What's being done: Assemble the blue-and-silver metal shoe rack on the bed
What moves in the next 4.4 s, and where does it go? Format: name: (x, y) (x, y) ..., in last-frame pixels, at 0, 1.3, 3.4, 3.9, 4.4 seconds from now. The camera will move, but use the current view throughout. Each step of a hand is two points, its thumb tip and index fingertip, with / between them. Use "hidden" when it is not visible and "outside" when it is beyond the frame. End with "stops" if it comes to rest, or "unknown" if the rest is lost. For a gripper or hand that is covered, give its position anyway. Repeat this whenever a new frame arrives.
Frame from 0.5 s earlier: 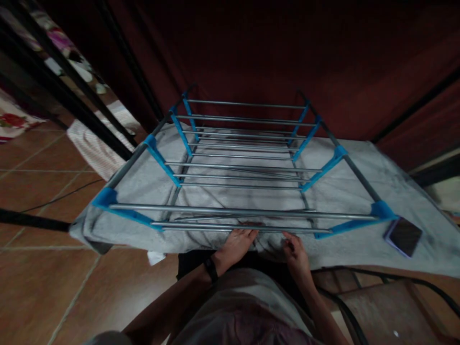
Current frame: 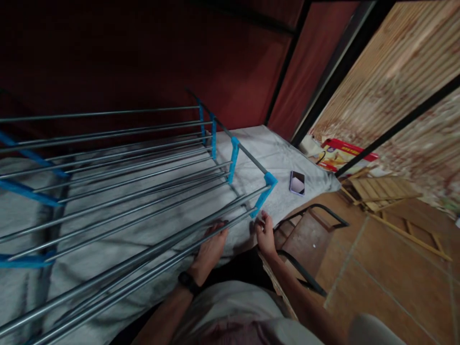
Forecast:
left hand: (223, 235)/(229, 229) (226, 232)/(232, 226) (200, 248)/(207, 235) (210, 215)/(214, 217) (205, 230)/(215, 218)
right hand: (257, 226)/(258, 215) (255, 224)/(251, 221) (252, 226)/(250, 216) (251, 226)/(248, 211) (251, 224)/(249, 208)

